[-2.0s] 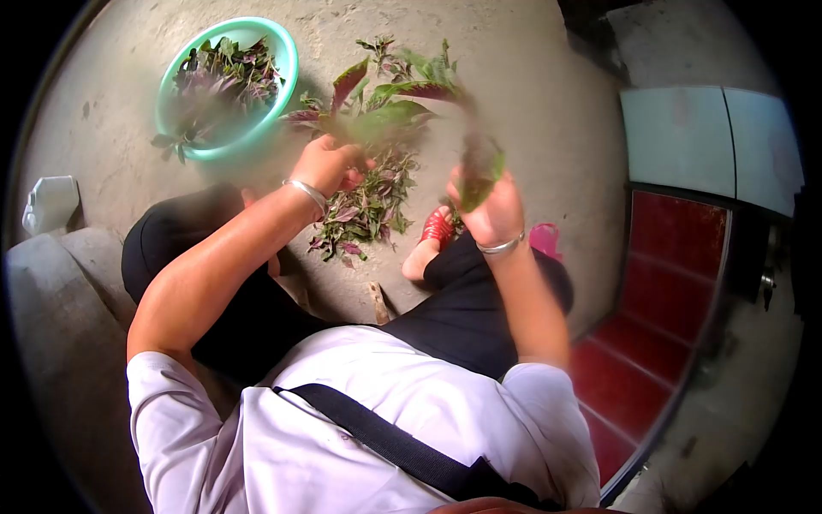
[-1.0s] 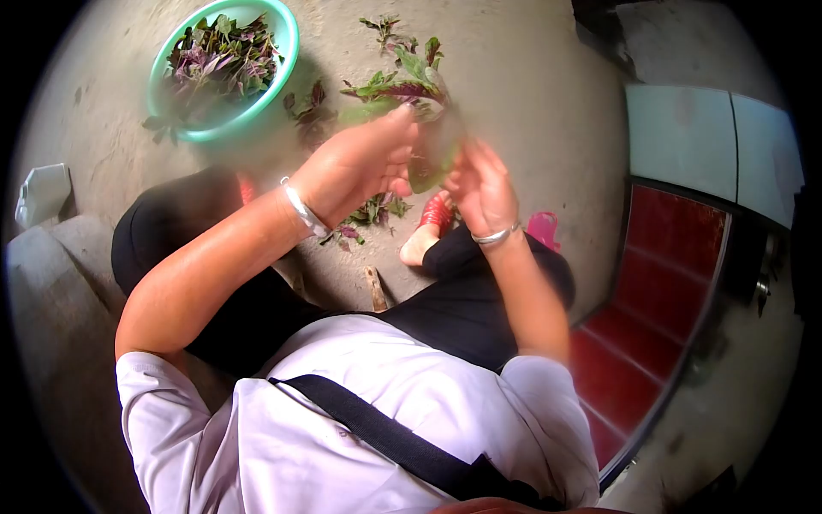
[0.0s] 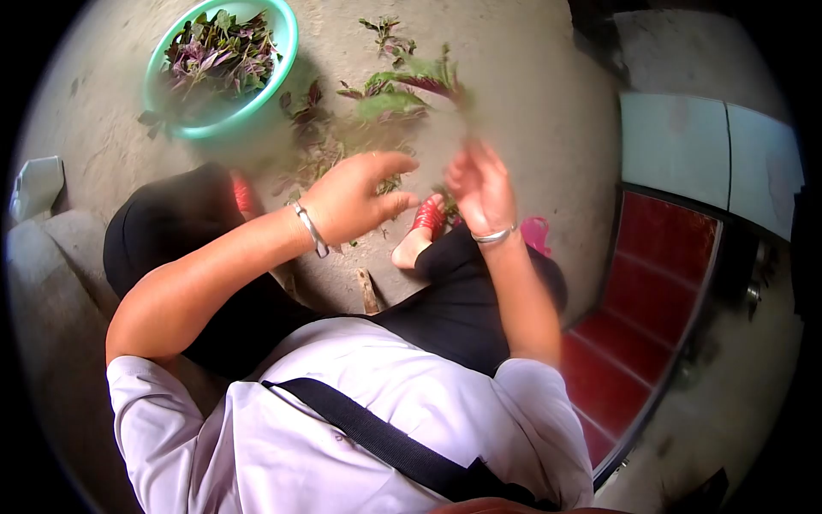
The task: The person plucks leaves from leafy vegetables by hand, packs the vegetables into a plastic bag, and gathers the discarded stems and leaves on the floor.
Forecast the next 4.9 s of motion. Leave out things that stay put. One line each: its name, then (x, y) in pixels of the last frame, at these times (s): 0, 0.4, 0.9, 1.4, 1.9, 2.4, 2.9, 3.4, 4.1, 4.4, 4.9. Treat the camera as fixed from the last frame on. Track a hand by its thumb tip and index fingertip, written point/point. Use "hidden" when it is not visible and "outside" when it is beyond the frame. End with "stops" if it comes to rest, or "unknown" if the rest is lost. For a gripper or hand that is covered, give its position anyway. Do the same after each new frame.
large-leaved green and purple amaranth stalk: (443, 95) (440, 99) (435, 104) (435, 105) (429, 115) (411, 117) (398, 116) (411, 112) (412, 136) (417, 142) (421, 152)
left hand: (408, 201)/(410, 162) (397, 114)/(419, 131) (409, 137)/(419, 138) (408, 147)/(422, 140) (390, 153)/(413, 151) (419, 190)/(418, 159) (401, 211)/(401, 192) (405, 149)/(415, 145) (403, 177)/(411, 163) (403, 176)/(413, 165) (393, 145)/(405, 151)
right hand: (480, 145)/(468, 143) (480, 148)/(470, 144) (477, 150)/(466, 144) (478, 148)/(467, 145) (484, 148)/(475, 142) (474, 158)/(465, 151) (462, 169)/(456, 158) (455, 175)/(454, 163) (419, 195)/(419, 171) (427, 186)/(433, 170) (447, 179)/(453, 168)

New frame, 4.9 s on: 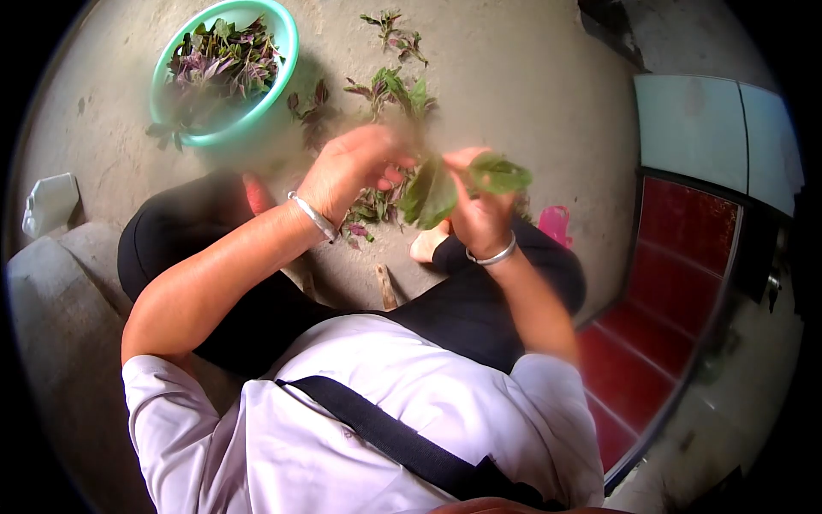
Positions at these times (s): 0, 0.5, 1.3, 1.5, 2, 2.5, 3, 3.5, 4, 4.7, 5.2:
large-leaved green and purple amaranth stalk: (421, 144) (427, 145) (436, 143) (436, 131) (419, 135) (418, 133) (459, 114) (443, 123) (511, 131) hidden hidden
left hand: (391, 139)/(406, 144) (418, 154)/(424, 170) (420, 168)/(423, 174) (404, 134)/(405, 136) (411, 145)/(409, 138) (404, 134)/(408, 146) (347, 80)/(355, 82) (419, 166)/(427, 133) (341, 191)/(345, 184) (352, 267)/(361, 247) (332, 225)/(340, 198)
right hand: (451, 171)/(455, 158) (460, 163)/(462, 155) (445, 173)/(454, 155) (444, 173)/(449, 156) (432, 183)/(433, 165) (425, 178)/(427, 163) (463, 147)/(457, 141) (455, 159)/(445, 150) (508, 158)/(509, 156) (448, 160)/(448, 156) (345, 120)/(348, 117)

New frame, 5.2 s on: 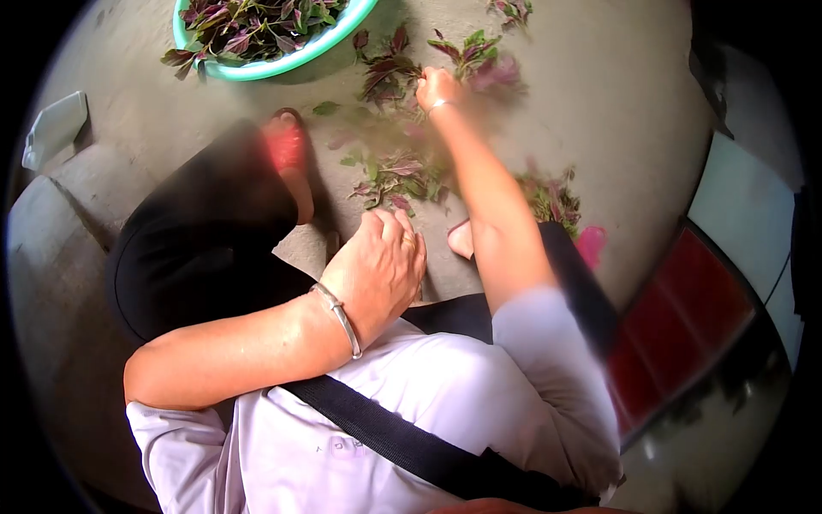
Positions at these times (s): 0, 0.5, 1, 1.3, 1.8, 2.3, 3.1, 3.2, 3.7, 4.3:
dark purple amaranth sprig: (388, 72) (415, 74) (467, 161) (540, 512) (596, 512) outside (625, 458) (621, 476) (578, 458) (586, 471)
left hand: (396, 267)/(412, 228) (410, 278)/(424, 241) (471, 214)/(470, 193) (531, 240)/(530, 219) (518, 249)/(532, 220) (540, 239)/(550, 228) (516, 233)/(525, 205) (533, 251)/(537, 236) (517, 252)/(509, 238) (524, 222)/(530, 215)
right hand: (422, 82)/(426, 78) (447, 81)/(451, 80) (511, 136)/(508, 127) (535, 251)/(538, 243) (565, 285)/(583, 251) (548, 296)/(560, 300) (588, 268)/(584, 252) (581, 266)/(576, 251) (567, 239)/(546, 213) (583, 243)/(579, 230)

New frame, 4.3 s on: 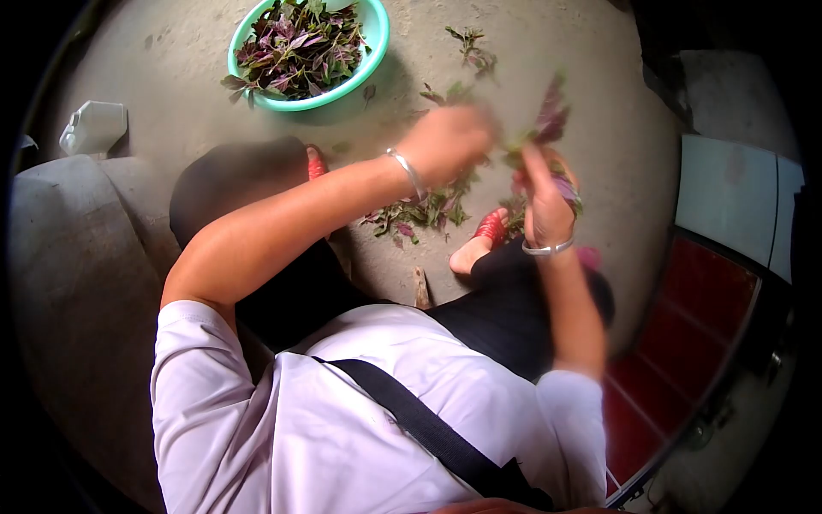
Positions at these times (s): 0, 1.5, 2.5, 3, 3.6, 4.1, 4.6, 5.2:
bushy green and purple amaranth stalk: hidden (457, 105) (507, 100) (502, 86) (478, 88) (461, 96) (507, 100) (524, 121)
left hand: (483, 135)/(489, 137) (415, 85)/(422, 87) (502, 138)/(506, 129) (490, 114)/(494, 113) (488, 136)/(491, 128) (476, 141)/(479, 129) (491, 136)/(489, 128) (503, 130)/(510, 121)
right hand: (531, 152)/(527, 148) (448, 122)/(452, 123) (507, 181)/(510, 160) (556, 167)/(561, 152) (570, 177)/(567, 159) (465, 15)/outside (508, 141)/(512, 126) (547, 139)/(534, 135)

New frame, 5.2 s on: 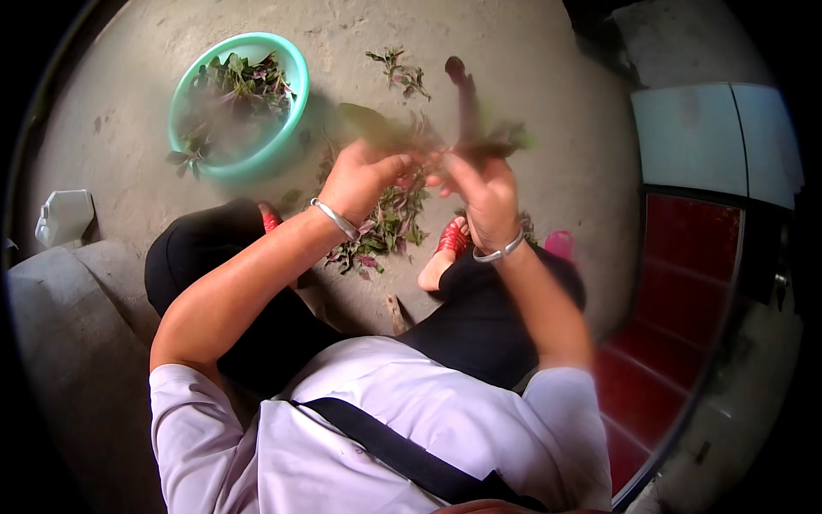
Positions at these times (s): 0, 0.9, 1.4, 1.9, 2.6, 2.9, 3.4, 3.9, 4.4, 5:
bushy green and purple amaranth stalk: (430, 141) (462, 143) (436, 152) (437, 160) (414, 158) (422, 167) (434, 171) (437, 169) (421, 147) (405, 117)
left hand: (409, 157)/(418, 144) (409, 174)/(404, 147) (424, 192)/(424, 178) (398, 161)/(410, 157) (392, 147)/(395, 148) (373, 126)/(386, 137) (430, 192)/(430, 179) (423, 209)/(429, 169) (422, 194)/(426, 190) (406, 173)/(411, 180)
right hand: (453, 154)/(442, 153) (468, 159)/(465, 153) (436, 191)/(438, 177) (447, 191)/(456, 180) (440, 195)/(441, 181) (449, 203)/(443, 185) (454, 197)/(457, 181) (448, 195)/(451, 178) (452, 182)/(449, 171) (459, 192)/(466, 188)

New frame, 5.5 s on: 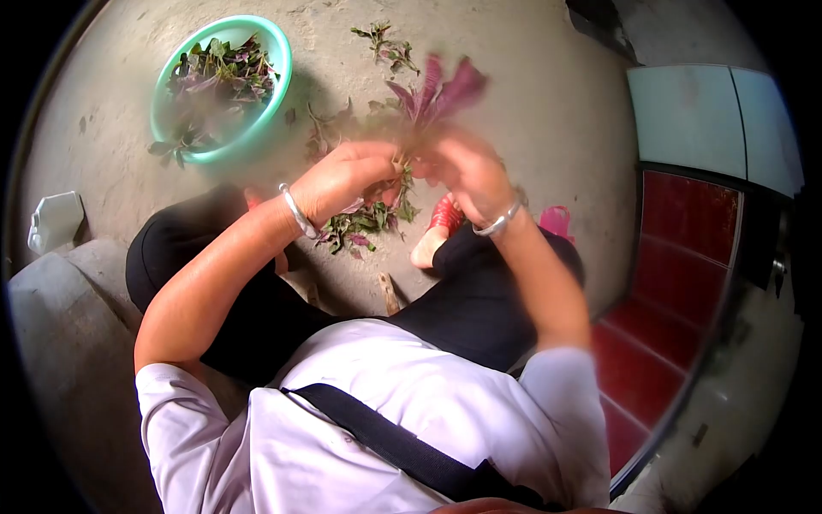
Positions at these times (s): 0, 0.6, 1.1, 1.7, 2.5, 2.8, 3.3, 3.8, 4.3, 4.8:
bushy green and purple amaranth stalk: (424, 113) (443, 129) (445, 137) (451, 144) (470, 127) (422, 161) hidden hidden hidden hidden
small amaranth sprig: hidden hidden hidden hidden hidden hidden hidden (359, 148) (341, 133) (380, 142)
left hand: (397, 169)/(416, 175) (401, 173)/(395, 176) (396, 182)/(395, 169) (393, 172)/(385, 170) (373, 137)/(374, 151) (398, 157)/(401, 147) (293, 136)/(300, 126) (231, 75)/(227, 56) (250, 87)/(241, 71) (363, 172)/(370, 132)
right hand: (439, 135)/(422, 136) (444, 148)/(428, 136) (429, 160)/(413, 152) (427, 166)/(409, 161) (427, 157)/(419, 163) (397, 191)/(389, 182) (416, 151)/(404, 148) (376, 160)/(374, 161) (343, 133)/(344, 137) (438, 118)/(410, 133)

